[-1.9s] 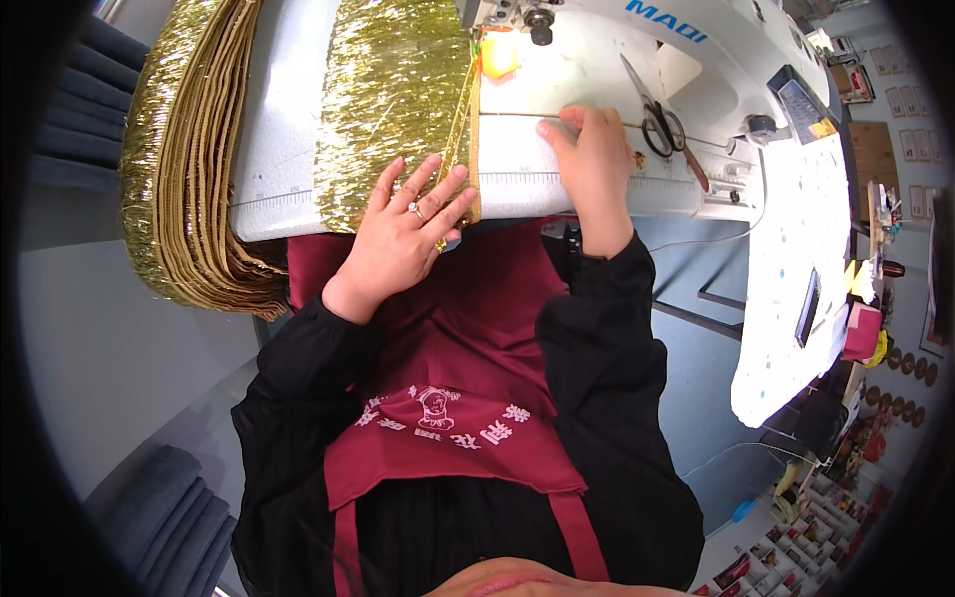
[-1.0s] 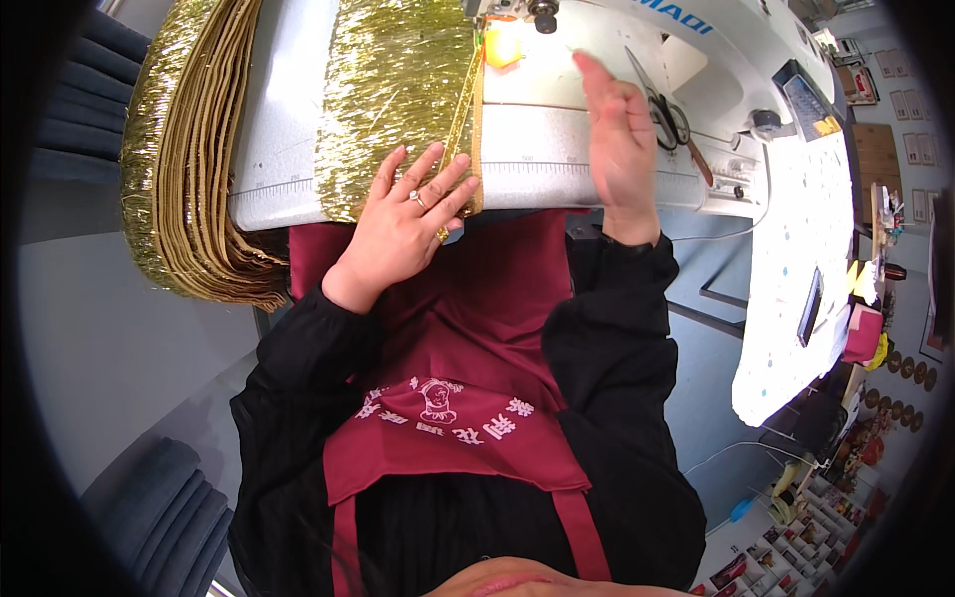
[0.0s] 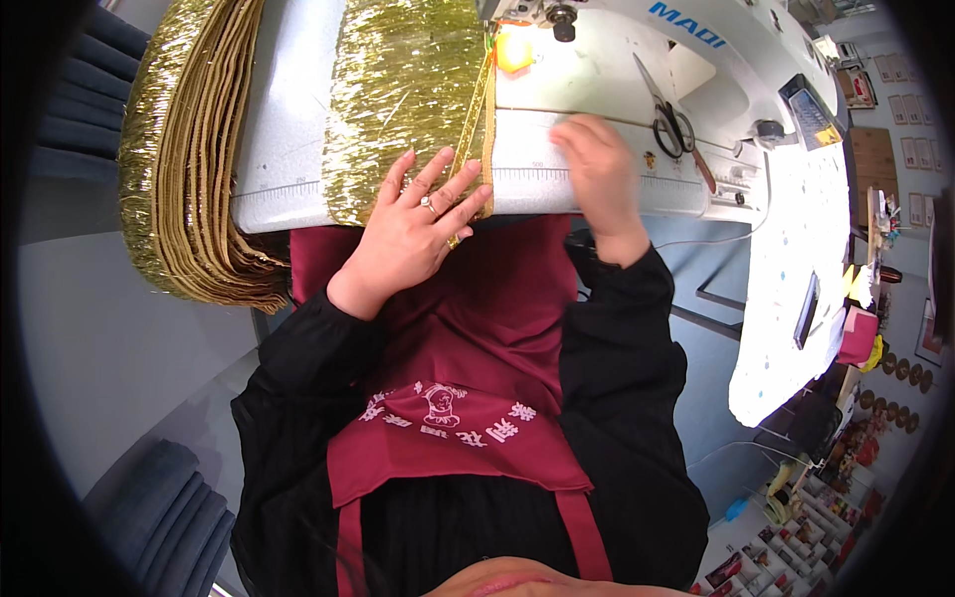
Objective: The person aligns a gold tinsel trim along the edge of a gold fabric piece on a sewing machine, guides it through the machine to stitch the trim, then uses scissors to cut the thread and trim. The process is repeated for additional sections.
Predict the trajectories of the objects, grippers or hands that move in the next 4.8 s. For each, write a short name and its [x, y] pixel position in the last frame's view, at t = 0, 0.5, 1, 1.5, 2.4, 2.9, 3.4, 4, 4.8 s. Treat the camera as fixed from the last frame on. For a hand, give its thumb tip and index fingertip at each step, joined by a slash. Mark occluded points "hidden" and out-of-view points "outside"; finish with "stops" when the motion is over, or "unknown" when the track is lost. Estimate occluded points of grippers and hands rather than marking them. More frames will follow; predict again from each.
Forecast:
narrow gold ribbon trim: [470, 125] [480, 129] [472, 126] [478, 141] [458, 143] [483, 157] [495, 172] [494, 172] [490, 146]
left hand: [458, 226]/[489, 187] [463, 221]/[493, 183] [465, 232]/[488, 193] [468, 261]/[487, 216] [436, 270]/[454, 212] [484, 295]/[514, 244] [508, 295]/[531, 248] [506, 295]/[530, 249] [505, 261]/[525, 212]
right hand: [562, 141]/[561, 135] [699, 251]/[700, 250] [702, 351]/[706, 354] [599, 193]/[624, 162] [504, 255]/[489, 241] [480, 236]/[470, 214] [506, 270]/[499, 254] [506, 260]/[502, 241] [496, 225]/[496, 208]

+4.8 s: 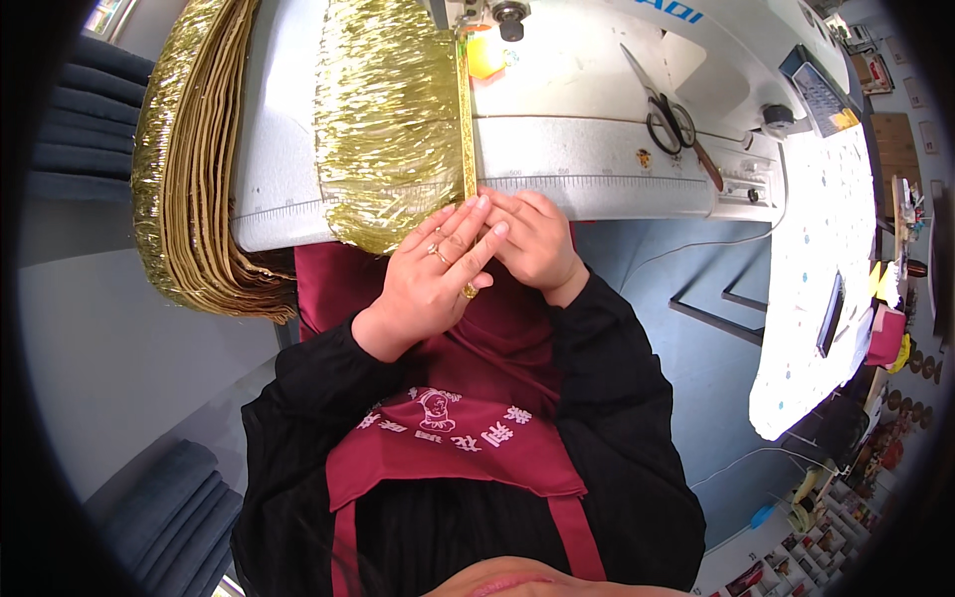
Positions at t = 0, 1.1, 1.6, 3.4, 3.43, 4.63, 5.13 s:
gold tinsel fringe piece: [391, 122] [390, 105] [393, 105] [391, 71] [392, 68] stops
narrow gold ribbon trim: [469, 157] [455, 145] [470, 148] [474, 188] [474, 187] [467, 119] [466, 120]
left hand: [490, 273]/[505, 223] [470, 237]/[488, 187] [480, 236]/[503, 190] [467, 161]/[492, 117] [467, 151]/[491, 111] [461, 175]/[477, 140] [462, 184]/[476, 139]
right hand: [482, 237]/[480, 219] [485, 211]/[478, 195] [488, 229]/[481, 219] [481, 169]/[480, 162] [481, 163]/[479, 157] [474, 180]/[477, 165] [471, 177]/[482, 173]

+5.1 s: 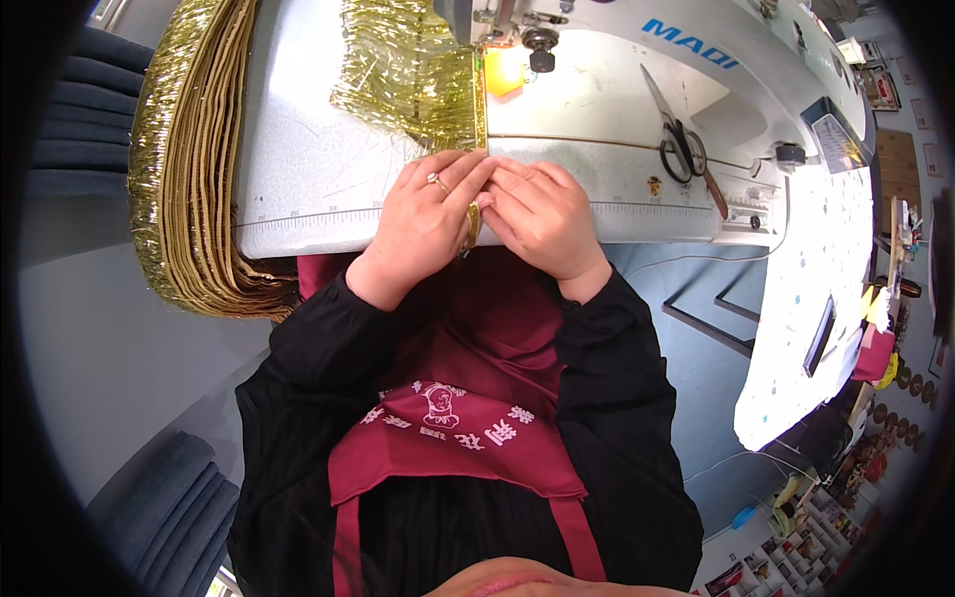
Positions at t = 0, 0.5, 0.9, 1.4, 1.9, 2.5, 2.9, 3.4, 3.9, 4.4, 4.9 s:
gold tinsel fringe piece: [410, 75] [409, 68] [408, 52] [406, 40] [407, 41] [409, 41] [408, 42] [410, 40] [407, 31] [409, 24] [410, 12]
narrow gold ribbon trim: [480, 137] [474, 211] [472, 191] [478, 183] stops
left hand: [472, 201]/[490, 158] [472, 182]/[485, 138] [458, 150]/[483, 107] [476, 147]/[463, 83] [456, 154]/[465, 116] [453, 149]/[462, 111] [453, 147]/[460, 117] [452, 139]/[464, 110] [442, 124]/[467, 95] [426, 106]/[467, 73] [431, 87]/[463, 60]
right hand: [483, 197]/[494, 193] [489, 185]/[489, 173] [491, 153]/[483, 139] [486, 151]/[480, 126] [487, 158]/[477, 141] stops

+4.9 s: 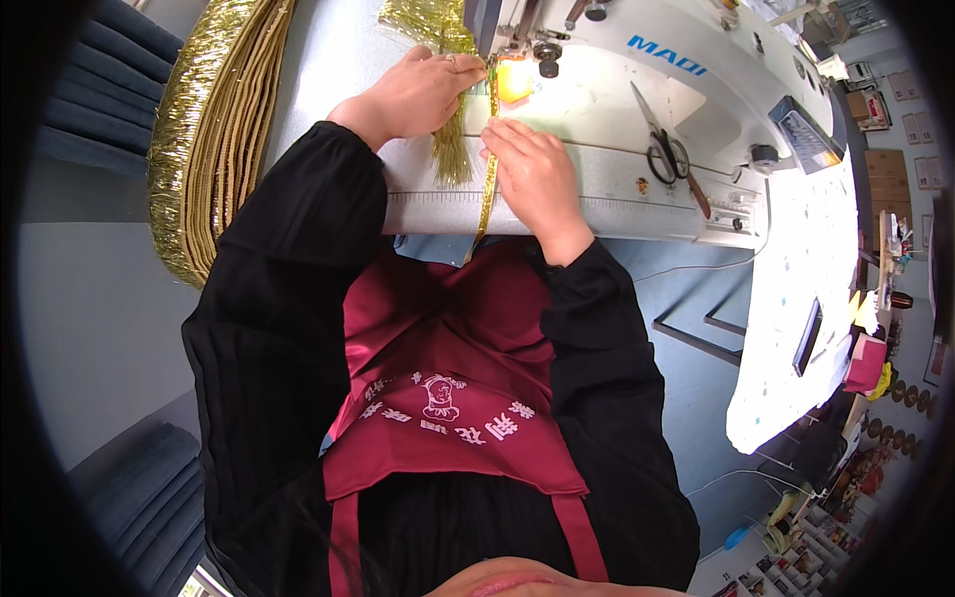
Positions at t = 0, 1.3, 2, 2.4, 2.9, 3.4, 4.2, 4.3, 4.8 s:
gold tinsel fringe piece: [436, 27] [460, 60] [399, 97] [360, 124] [189, 97] [309, 100] [307, 77] [305, 75] [318, 60]
narrow gold ribbon trim: [491, 182] [484, 188] [446, 159] [439, 170] [423, 96] [475, 202] [516, 199] stops
left hand: [449, 95]/[477, 73] [469, 39]/[493, 30] [381, 76]/[386, 74] [341, 132]/[346, 128] [187, 66]/[193, 52] [315, 204]/[311, 198] [309, 203]/[301, 197] [309, 204]/[301, 198] [303, 169]/[299, 163]
right hand: [496, 154]/[490, 137] [482, 162]/[461, 134] [488, 206]/[467, 178] [524, 227]/[523, 223] [591, 208]/[583, 201] [655, 225]/[657, 221] [696, 220]/[700, 216] stops

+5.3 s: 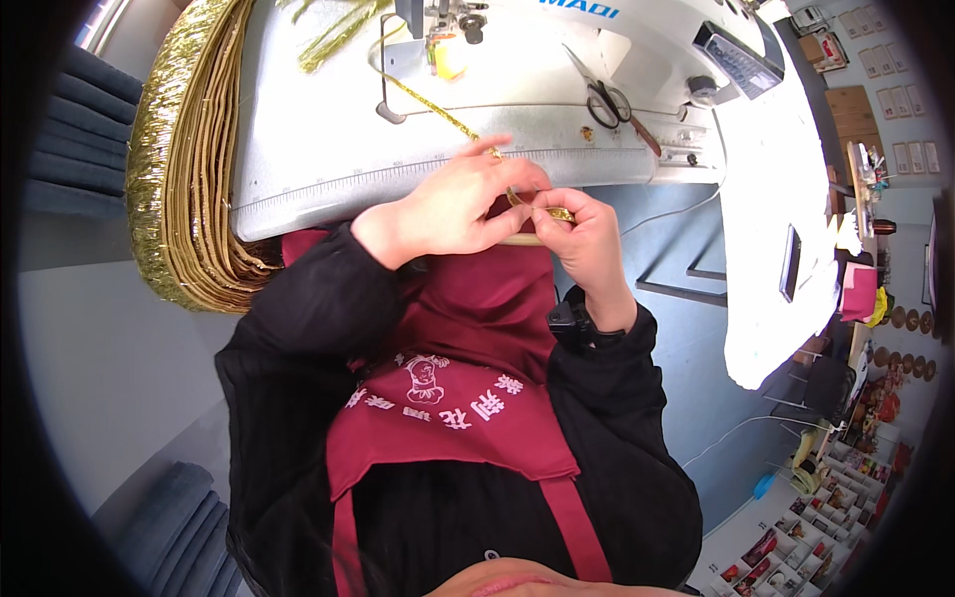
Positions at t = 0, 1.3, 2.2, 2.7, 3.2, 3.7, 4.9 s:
narrow gold ribbon trim: [515, 194] [430, 195] [436, 206] [439, 209] [413, 196] [396, 253] [394, 273]
black-handled scissors: [598, 90] [577, 103] [469, 256] [484, 253] [584, 76] stops
left hand: [512, 210]/[539, 186] [429, 197]/[429, 204] [433, 212]/[429, 220] [438, 214]/[435, 219] [440, 213]/[421, 199] [404, 252]/[377, 242] [429, 272]/[410, 259]
right hand: [530, 214]/[529, 211] [586, 134]/[599, 117] [452, 285]/[472, 281] [467, 271]/[491, 269] [594, 89]/[607, 79] [404, 231]/[390, 266] [536, 195]/[515, 196]

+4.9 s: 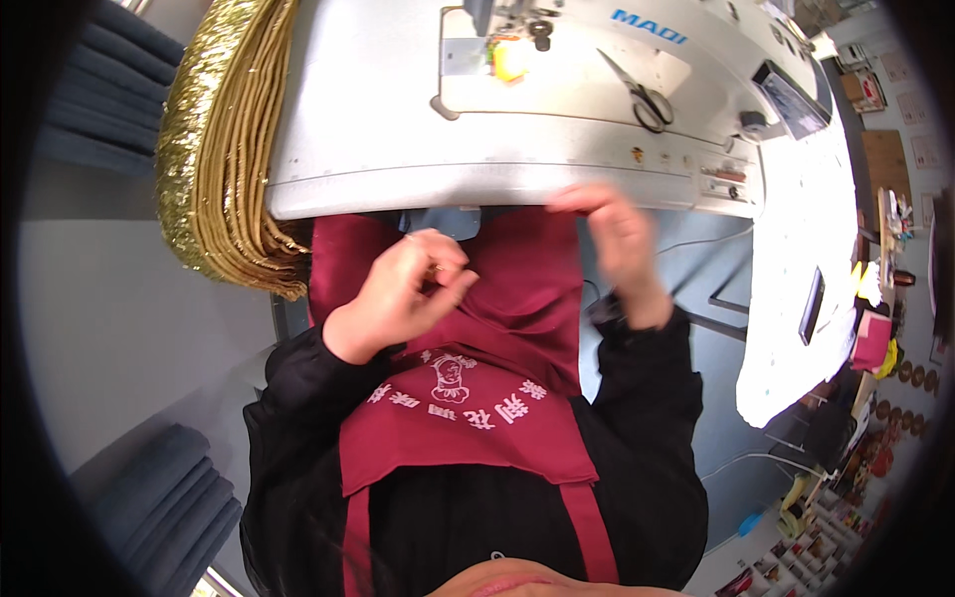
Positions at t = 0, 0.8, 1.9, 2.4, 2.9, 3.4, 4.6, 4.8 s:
narrow gold ribbon trim: [434, 273] [459, 187] [525, 185] [533, 175] [527, 173] [521, 177] [671, 272] [658, 271]
left hand: [469, 276]/[454, 262] [364, 182]/[338, 174] [357, 176]/[292, 153] [354, 177]/[291, 154] [357, 176]/[295, 153] [369, 171]/[307, 149] [205, 168]/[200, 162] [205, 171]/[202, 169]
right hand: [586, 211]/[564, 209] [561, 187]/[564, 201] [695, 206]/[697, 204] [693, 186]/[694, 184] [695, 185]/[698, 181] [717, 214]/[718, 211] [779, 302]/[779, 296] [754, 289]/[753, 287]

